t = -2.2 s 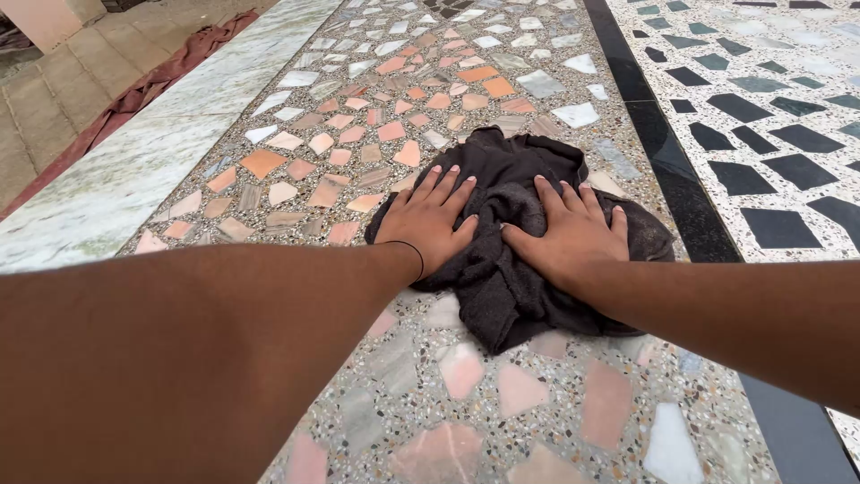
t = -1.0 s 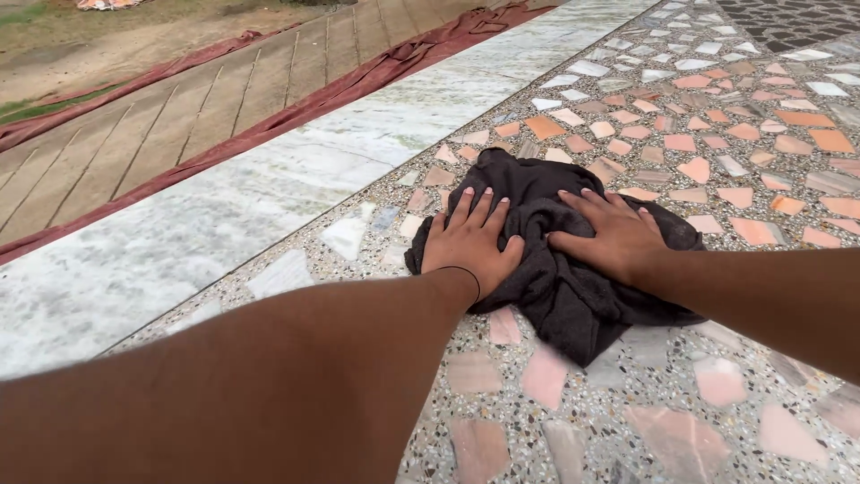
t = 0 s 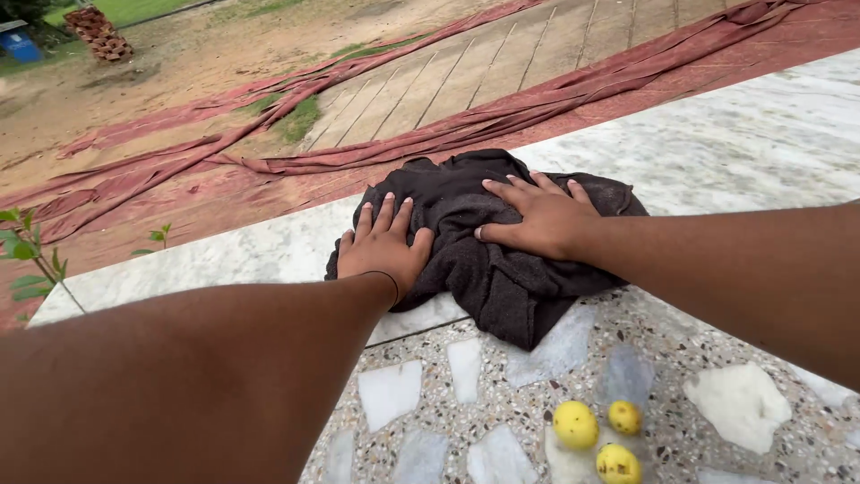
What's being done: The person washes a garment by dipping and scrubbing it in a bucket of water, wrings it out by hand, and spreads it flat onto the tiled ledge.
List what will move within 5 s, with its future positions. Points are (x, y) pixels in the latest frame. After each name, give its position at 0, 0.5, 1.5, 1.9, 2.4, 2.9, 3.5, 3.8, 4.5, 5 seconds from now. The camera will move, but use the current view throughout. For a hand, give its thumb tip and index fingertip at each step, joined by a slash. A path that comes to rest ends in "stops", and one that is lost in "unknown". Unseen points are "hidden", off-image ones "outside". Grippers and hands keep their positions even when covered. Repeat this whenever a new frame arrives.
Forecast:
dark brown garment: (484, 245) (355, 396) (405, 368) (366, 373) (366, 373) (366, 373) (366, 373) (347, 368) (345, 329) (338, 343)
small yellow fruits: (602, 436) (602, 436) (602, 436) (602, 436) outside (561, 355) (378, 263) hidden hidden hidden
left hand: (425, 233)/(406, 199) (316, 368)/(287, 315) (392, 280)/(381, 225) outside/(654, 457) outside/(607, 462) (568, 337)/(561, 364) (378, 246)/(376, 259) (255, 264)/(239, 271) (201, 314)/(194, 309) (154, 286)/(173, 293)
right hand: (480, 239)/(488, 182) (367, 397)/(356, 307) (598, 364)/(584, 304) outside outside (535, 458)/(580, 409) (399, 290)/(414, 290) (323, 294)/(329, 280) (234, 349)/(235, 326) (246, 318)/(251, 297)

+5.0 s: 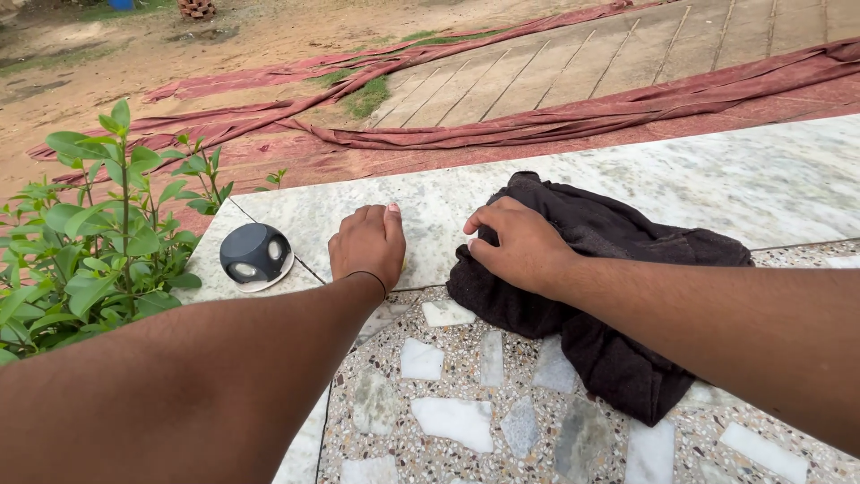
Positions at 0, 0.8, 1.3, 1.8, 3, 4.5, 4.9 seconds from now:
dark brown garment: (598, 276) (642, 230) (661, 217) (619, 255) outside outside outside
left hand: (392, 208)/(387, 219) (609, 196)/(590, 174) (629, 184)/(626, 161) (602, 225)/(614, 197) outside outside outside
right hand: (475, 248)/(472, 232) (613, 225)/(605, 172) (643, 203)/(661, 159) (604, 249)/(618, 207) outside outside outside

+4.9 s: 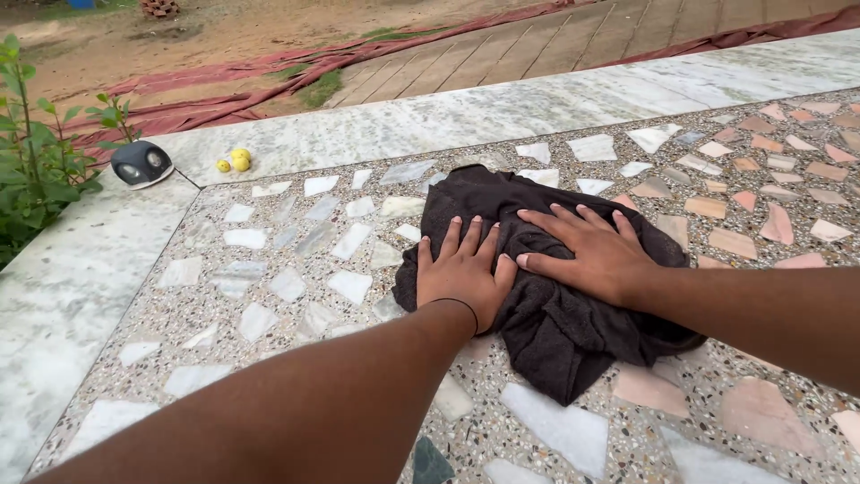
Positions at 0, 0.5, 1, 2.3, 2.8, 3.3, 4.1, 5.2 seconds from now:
dark brown garment: (544, 282) (393, 268) (145, 284) (161, 394) (275, 354) (257, 364) (159, 443) hidden
left hand: (503, 259)/(492, 223) (348, 250)/(349, 219) (91, 281)/(108, 245) (118, 377)/(124, 329) (243, 323)/(255, 280) (230, 323)/(233, 306) (93, 325)/(117, 354) unknown
right hand: (524, 266)/(525, 213) (371, 256)/(388, 205) (101, 278)/(126, 226) (123, 400)/(145, 324) (253, 348)/(285, 281) (247, 355)/(277, 296) (71, 385)/(137, 349) unknown

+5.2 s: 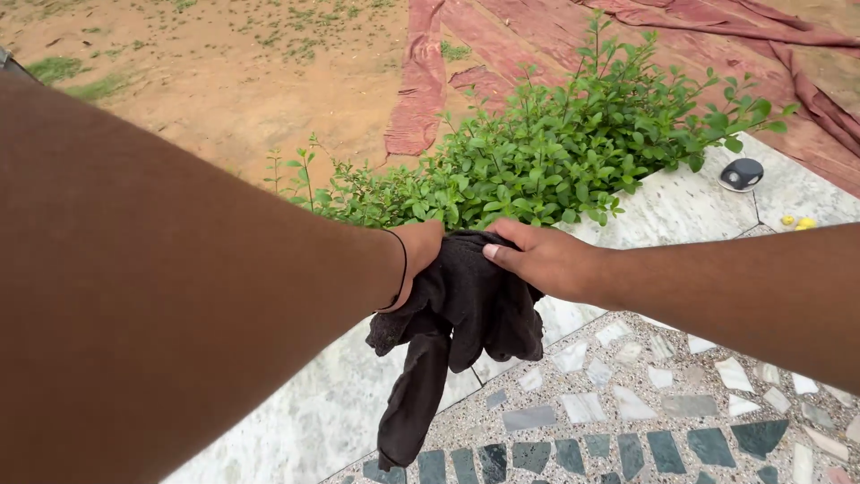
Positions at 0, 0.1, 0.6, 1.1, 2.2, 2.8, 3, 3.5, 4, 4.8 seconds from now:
dark brown garment: (457, 309) (414, 319) (145, 390) outside outside hidden hidden hidden hidden hidden
left hand: (431, 222)/(431, 244) (390, 231)/(396, 254) (55, 301)/(109, 326) outside outside unknown
right hand: (489, 252)/(483, 253) (439, 253)/(437, 253) (106, 328)/(144, 318) outside outside unknown

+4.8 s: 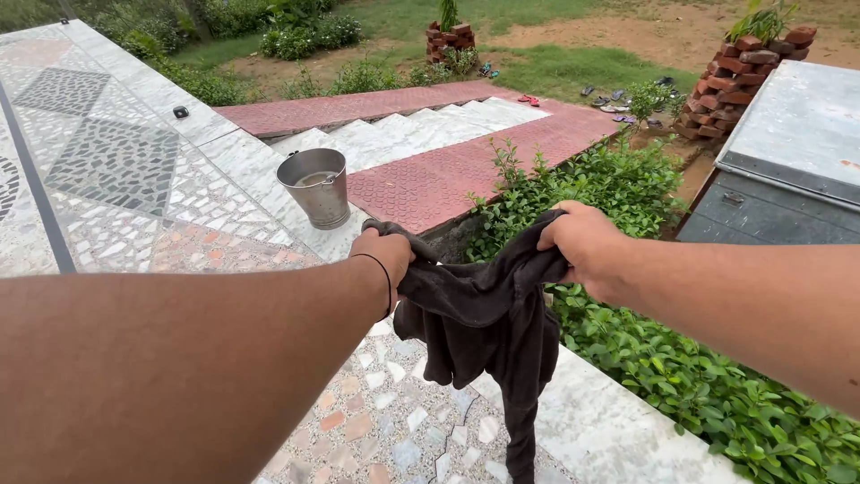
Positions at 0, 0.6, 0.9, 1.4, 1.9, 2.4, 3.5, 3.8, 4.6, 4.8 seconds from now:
dark brown garment: (481, 312) (344, 186) (313, 154) (294, 115) (253, 82) (269, 94) (320, 186) (348, 189) (310, 175) (312, 171)
left hand: (410, 251)/(394, 232) (324, 163)/(329, 157) (321, 136)/(325, 131) (280, 67)/(290, 93) (239, 59)/(250, 71) (265, 82)/(274, 92) (304, 187)/(320, 182) (317, 197)/(327, 194) (308, 158)/(308, 166) (308, 160)/(308, 167)
right hand: (541, 244)/(540, 227) (385, 135)/(384, 126) (329, 91)/(336, 89) (281, 124)/(324, 111) (271, 57)/(274, 58) (274, 79)/(277, 79) (317, 194)/(325, 190) (315, 196)/(322, 195) (324, 167)/(328, 168) (319, 156)/(320, 156)

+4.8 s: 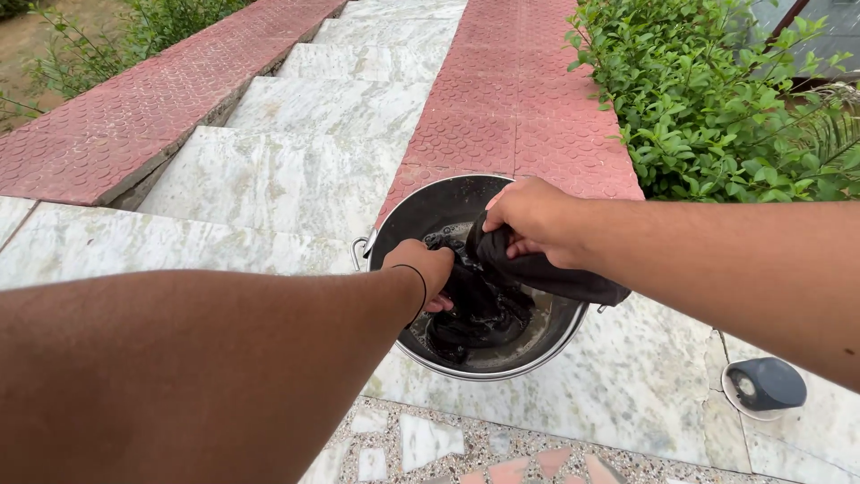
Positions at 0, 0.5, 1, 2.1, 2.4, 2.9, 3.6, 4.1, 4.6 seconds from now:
dark brown garment: (490, 285) (471, 274) (489, 283) (484, 289) (483, 295) (476, 273) (504, 254) (490, 287) hidden
left hand: (444, 253)/(439, 270) (444, 261)/(439, 270) (469, 326)/(469, 303) (469, 261)/(442, 279) (434, 260)/(423, 256) (441, 242)/(445, 239) (416, 206)/(410, 216) (458, 262)/(452, 253) (447, 309)/(448, 306)
right hand: (490, 230)/(490, 227) (463, 186)/(462, 187) (509, 332)/(489, 305) (513, 237)/(501, 234) (519, 232)/(512, 229) (552, 221)/(557, 232) (589, 190)/(577, 203) (536, 285)/(505, 252) (502, 307)/(506, 295)

